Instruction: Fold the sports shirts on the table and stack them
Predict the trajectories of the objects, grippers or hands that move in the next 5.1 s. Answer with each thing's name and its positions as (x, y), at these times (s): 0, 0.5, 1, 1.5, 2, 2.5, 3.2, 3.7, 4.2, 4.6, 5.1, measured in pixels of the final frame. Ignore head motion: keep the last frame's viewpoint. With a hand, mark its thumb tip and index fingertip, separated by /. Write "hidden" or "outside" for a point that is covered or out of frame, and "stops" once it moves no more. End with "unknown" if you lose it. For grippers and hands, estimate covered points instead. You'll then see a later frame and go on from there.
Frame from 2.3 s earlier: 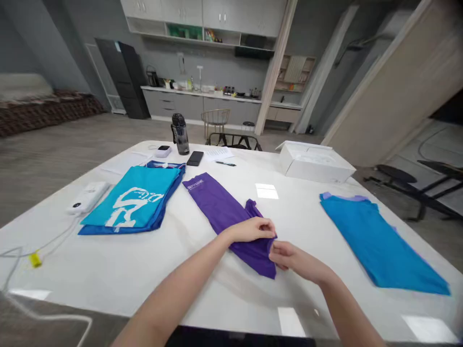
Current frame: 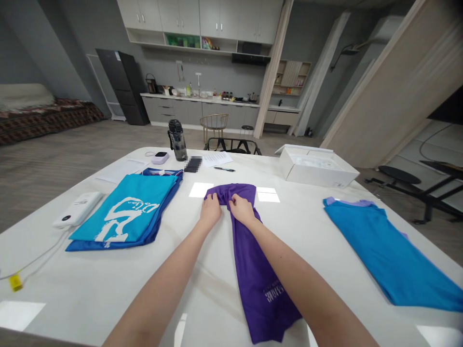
purple sports shirt: (250, 249) (254, 237) (249, 241) (247, 246) (247, 242) (246, 243) (247, 241) (246, 241) (245, 240) stops
left hand: (216, 204)/(216, 196) (214, 200)/(213, 195) (206, 190)/(208, 187) (235, 201)/(229, 196) (237, 184)/(237, 183) (227, 180)/(226, 183) (223, 191)/(223, 193) (237, 200)/(235, 191) (231, 185)/(231, 187) (249, 195)/(245, 180) (238, 172)/(240, 176)
right hand: (231, 201)/(231, 203) (262, 197)/(263, 196) (242, 203)/(242, 202) (248, 200)/(252, 194) (250, 182)/(247, 184) (238, 201)/(236, 201) (270, 185)/(273, 189) (280, 189)/(281, 186) (281, 173)/(278, 176) (255, 158)/(254, 164) (245, 194)/(244, 191)

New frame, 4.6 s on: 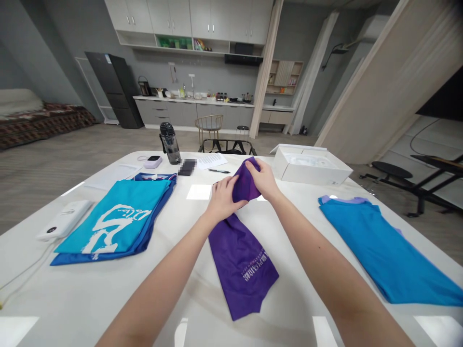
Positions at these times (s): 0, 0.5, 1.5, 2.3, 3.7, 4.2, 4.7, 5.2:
purple sports shirt: (237, 243) (237, 243) (240, 234) (235, 206) (245, 227) (253, 220) (234, 218) (239, 226)
left hand: (242, 198)/(238, 183) (230, 175)/(232, 178) (204, 183)/(203, 171) (204, 191)/(205, 193) (226, 207)/(221, 204) (218, 197)/(217, 197) (210, 183)/(206, 179) (213, 203)/(214, 201)
right hand: (247, 160)/(247, 166) (239, 197)/(238, 194) (271, 177)/(270, 180) (276, 202)/(271, 194) (242, 174)/(239, 182) (270, 174)/(265, 177) (276, 171)/(277, 171) (256, 210)/(258, 203)

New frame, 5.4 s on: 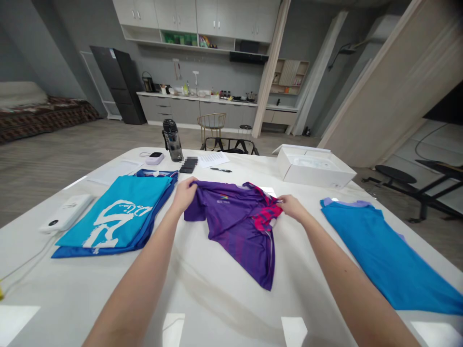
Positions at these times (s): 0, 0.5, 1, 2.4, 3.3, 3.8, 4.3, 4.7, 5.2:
purple sports shirt: (237, 222) (242, 230) (242, 230) (233, 211) (234, 229) (233, 246) (240, 257) (243, 262) (239, 265)
left hand: (194, 186)/(199, 184) (220, 213)/(220, 203) (223, 200)/(218, 205) (257, 248)/(255, 236) (231, 295)/(235, 296) (224, 317)/(222, 304) (203, 328)/(207, 324) outside/(217, 335) outside
right hand: (279, 205)/(276, 203) (273, 221)/(266, 212) (269, 217)/(269, 220) (259, 225)/(259, 223) (271, 262)/(266, 261) (276, 283)/(273, 274) (307, 322)/(317, 326) (298, 330)/(304, 324) (297, 325)/(309, 331)

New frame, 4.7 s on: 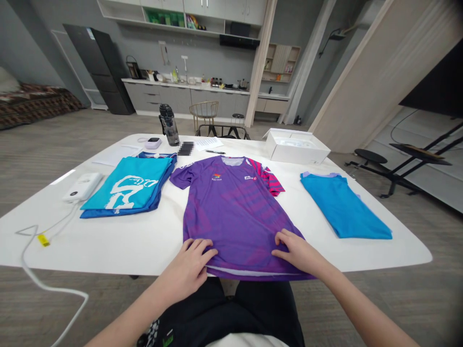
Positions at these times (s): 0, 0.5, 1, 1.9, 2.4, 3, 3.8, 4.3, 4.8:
purple sports shirt: (235, 212) (233, 215) (236, 219) (236, 215) (237, 214) (241, 211) (238, 206) (243, 205) (246, 205)
left hand: (202, 265)/(218, 253) (178, 273)/(195, 264) (203, 223)/(200, 227) (201, 165)/(195, 165) (208, 166)/(204, 162) (239, 163)/(243, 160) (268, 165)/(269, 164) (270, 163)/(270, 158) (265, 165)/(264, 163)
right hand: (274, 250)/(278, 247) (273, 248)/(281, 251) (268, 225)/(277, 231) (283, 168)/(281, 168) (263, 168)/(264, 165) (281, 173)/(281, 172) (292, 170)/(299, 172) unknown

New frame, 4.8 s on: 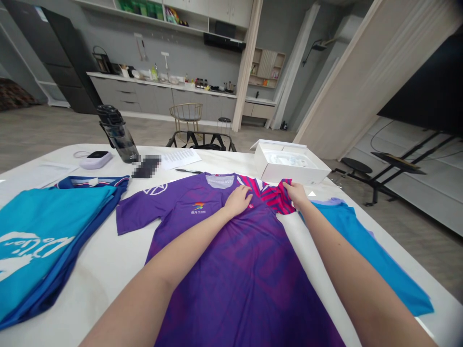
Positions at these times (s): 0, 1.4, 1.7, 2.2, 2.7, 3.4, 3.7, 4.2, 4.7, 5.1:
purple sports shirt: (228, 253) (226, 249) (224, 251) (217, 252) (220, 254) (222, 272) (218, 284) (220, 288) (214, 308) (208, 301)
left hand: (253, 194)/(253, 189) (240, 187)/(244, 186) (238, 186)/(243, 186) (208, 185)/(205, 175) (227, 197)/(222, 188) (236, 212)/(234, 201) (248, 225)/(253, 220) (267, 245)/(270, 241) (258, 268)/(262, 267) (232, 246)/(238, 242)
right hand: (282, 183)/(281, 186) (243, 187)/(236, 183) (244, 183)/(240, 183) (240, 175)/(239, 171) (234, 187)/(237, 180) (242, 221)/(242, 207) (272, 249)/(269, 240) (327, 325)/(319, 315) outside outside

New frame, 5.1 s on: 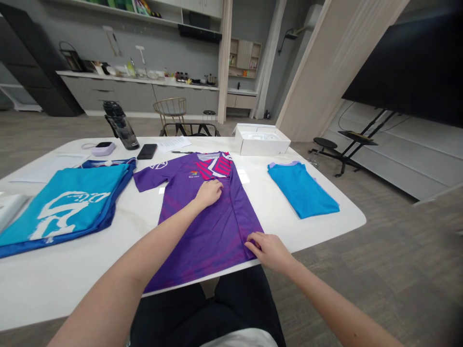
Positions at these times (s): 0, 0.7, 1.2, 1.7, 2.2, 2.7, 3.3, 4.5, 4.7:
purple sports shirt: (206, 214) (215, 213) (212, 209) (211, 207) (207, 208) (204, 203) (200, 199) (213, 202) (217, 208)
left hand: (219, 189)/(223, 188) (205, 162)/(200, 161) (202, 162)/(198, 162) (196, 156)/(196, 157) (160, 164)/(162, 164) (147, 169)/(146, 169) (182, 144)/(178, 146) (195, 144)/(194, 145) (207, 155)/(205, 151)
right hand: (248, 240)/(248, 241) (232, 168)/(232, 168) (234, 167)/(232, 164) (232, 168)/(232, 167) (209, 162)/(210, 162) (167, 162)/(165, 159) (183, 150)/(181, 149) (217, 146)/(216, 148) (229, 152)/(230, 152)

